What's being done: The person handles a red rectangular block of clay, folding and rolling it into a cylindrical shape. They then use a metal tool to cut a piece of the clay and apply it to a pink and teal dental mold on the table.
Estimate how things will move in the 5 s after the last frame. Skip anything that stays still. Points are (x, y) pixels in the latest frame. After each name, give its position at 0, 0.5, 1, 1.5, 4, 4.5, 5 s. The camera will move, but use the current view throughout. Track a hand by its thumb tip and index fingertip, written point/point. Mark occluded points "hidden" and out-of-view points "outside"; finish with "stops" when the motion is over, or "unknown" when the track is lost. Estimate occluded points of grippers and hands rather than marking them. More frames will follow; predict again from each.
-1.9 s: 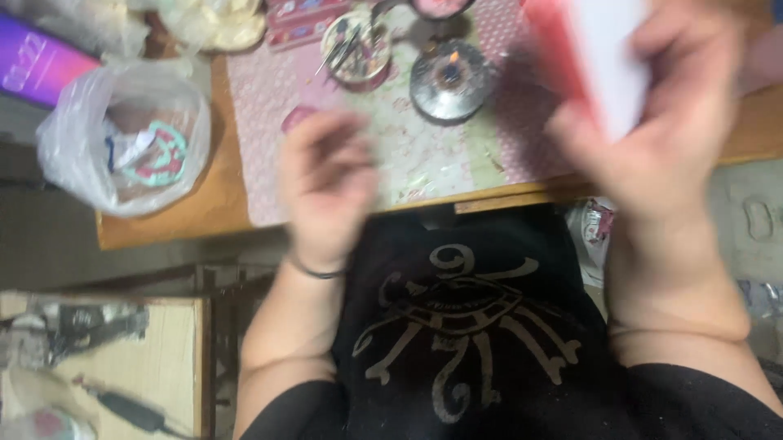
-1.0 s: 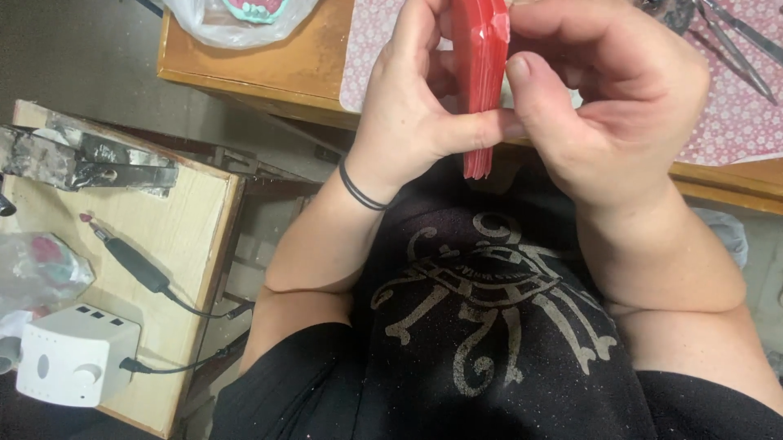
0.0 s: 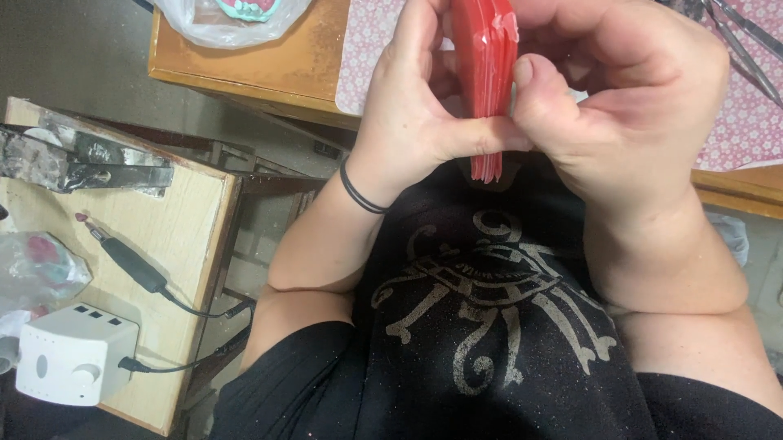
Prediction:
stack of red wax sheets with white separators: (486, 78) (486, 83) (470, 82) (447, 83) hidden hidden hidden
red wax sheet: hidden hidden (504, 81) (533, 79) (551, 125) (466, 104) (528, 59)
white separator paper: hidden hidden hidden hidden (565, 78) (505, 78) (524, 106)
left hand: (535, 134)/(479, 12) (524, 125)/(489, 17) (513, 109)/(486, 11) (479, 87)/(484, 41) (499, 115)/outside (511, 87)/(527, 61) (530, 117)/(554, 71)
right hand: (510, 49)/(508, 15) (519, 41)/(511, 14) (532, 55)/(537, 20) (543, 34)/(608, 21) (665, 83)/(659, 60) (546, 125)/(553, 97) (573, 72)/(702, 34)

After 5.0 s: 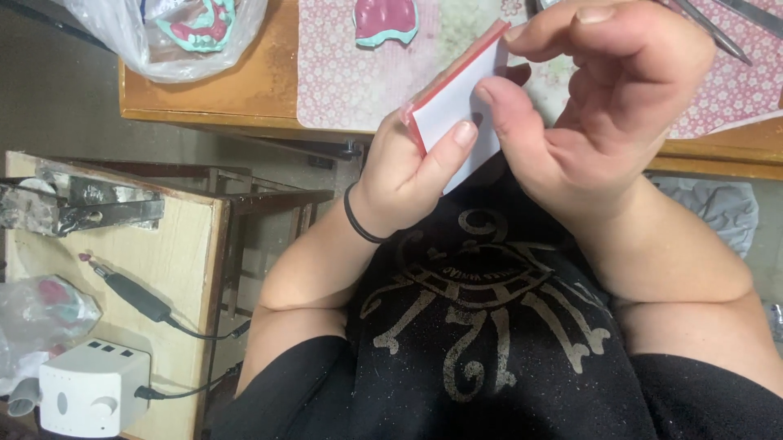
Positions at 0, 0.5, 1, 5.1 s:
red wax sheet: (453, 71) (455, 69) (456, 62) (456, 40)
left hand: (468, 125)/(490, 76) (465, 126)/(489, 86) (464, 118)/(477, 120) (448, 57)/(448, 35)
right hand: (496, 79)/(596, 34) (490, 83)/(586, 36) (480, 72)/(531, 26) outside

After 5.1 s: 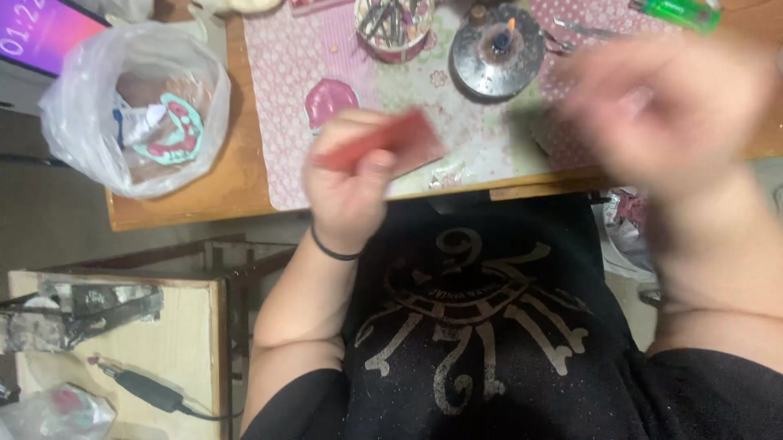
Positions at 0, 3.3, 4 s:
red wax sheet: (385, 147) (600, 117) (600, 117)
left hand: (385, 154)/(383, 133) outside/(387, 413) (389, 438)/(440, 412)
right hand: (592, 63)/(589, 63) (658, 380)/(681, 386) (601, 232)/(620, 257)

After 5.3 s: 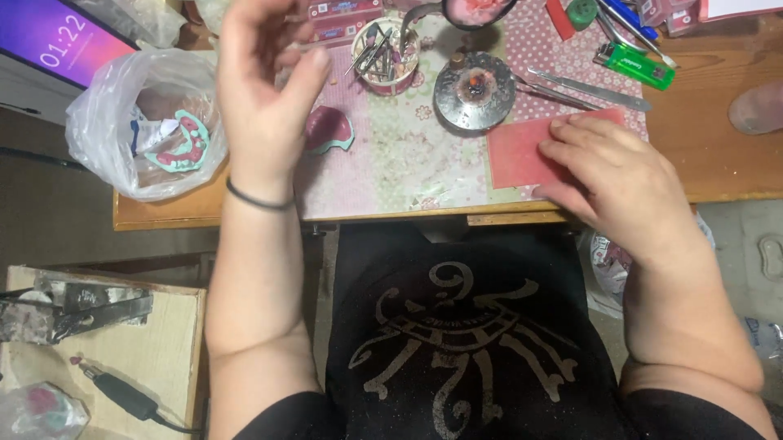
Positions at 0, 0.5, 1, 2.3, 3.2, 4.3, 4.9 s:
red wax sheet: (551, 148) (545, 154) (475, 106) (456, 106) (489, 87) (543, 74) (389, 193)
left hand: (321, 49)/(284, 1) (338, 21)/(338, 5) (409, 98)/outside (313, 26)/outside (345, 129)/(293, 71) (329, 125)/(295, 75) (384, 191)/(385, 179)
right hand: (535, 193)/(546, 145) (558, 143)/(556, 142) (480, 124)/(495, 134) (444, 138)/(468, 142) (502, 104)/(507, 127) (562, 98)/(556, 111) (417, 177)/(418, 138)

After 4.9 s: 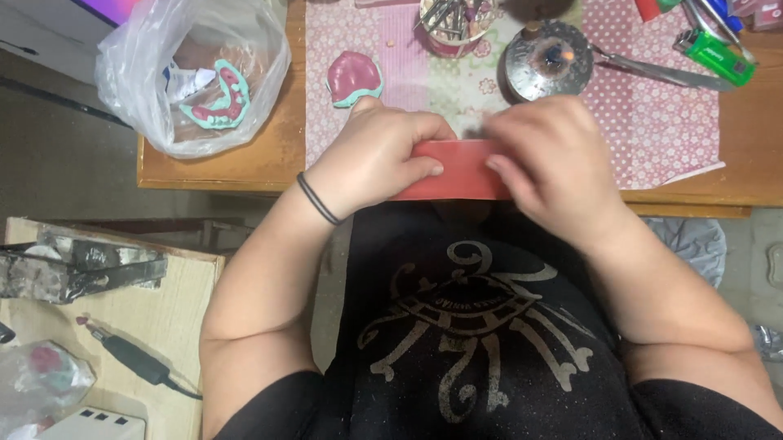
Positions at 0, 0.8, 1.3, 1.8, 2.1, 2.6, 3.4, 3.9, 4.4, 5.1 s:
red wax sheet: (458, 170) (451, 178) (458, 176) (482, 162) (489, 172) (500, 166) (514, 181) (527, 175) (603, 189) (529, 107)
left hand: (445, 167)/(446, 155) (437, 159)/(446, 150) (442, 168)/(435, 153) (439, 160)/(441, 155) (446, 170)/(449, 164) (450, 158)/(445, 159) (493, 171)/(475, 174) (466, 168)/(456, 169) (487, 171)/(485, 125) (438, 139)/(438, 128)
right hand: (489, 155)/(499, 113) (463, 155)/(471, 156) (480, 162)/(486, 156) (523, 153)/(532, 143) (533, 159)/(542, 149) (555, 141)/(563, 136) (546, 161)/(551, 153) (593, 143)/(595, 142) (591, 176)/(616, 162) (541, 119)/(560, 138)

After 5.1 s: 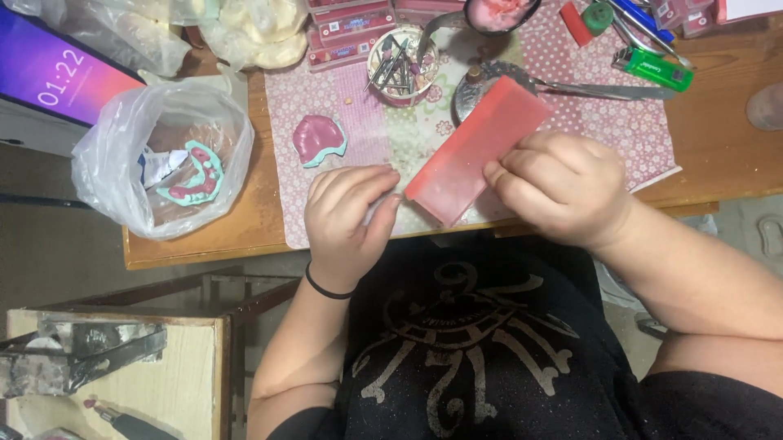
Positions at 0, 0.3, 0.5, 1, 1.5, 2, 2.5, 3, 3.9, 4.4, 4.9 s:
red wax sheet: (477, 149) (581, 56) (494, 132) (516, 110) (552, 78) (439, 205) (392, 205) (394, 211) (425, 211) (445, 217) (462, 213)
left hand: (397, 191)/(397, 179) (390, 192)/(395, 189) (387, 191)/(393, 189) (384, 191)/(387, 190) (382, 194)/(386, 192) (382, 206)/(394, 189) (381, 198)/(379, 181) (380, 197)/(378, 200) (393, 220)/(389, 213) (405, 228)/(403, 212) (409, 229)/(403, 207)
right hand: (490, 159)/(511, 173) (595, 60)/(606, 90) (505, 148)/(523, 159) (534, 124)/(544, 131) (572, 81)/(585, 112) (433, 223)/(453, 186) (402, 186)/(401, 177) (403, 187)/(422, 197) (451, 205)/(451, 183) (485, 208)/(487, 186) (503, 204)/(506, 179)

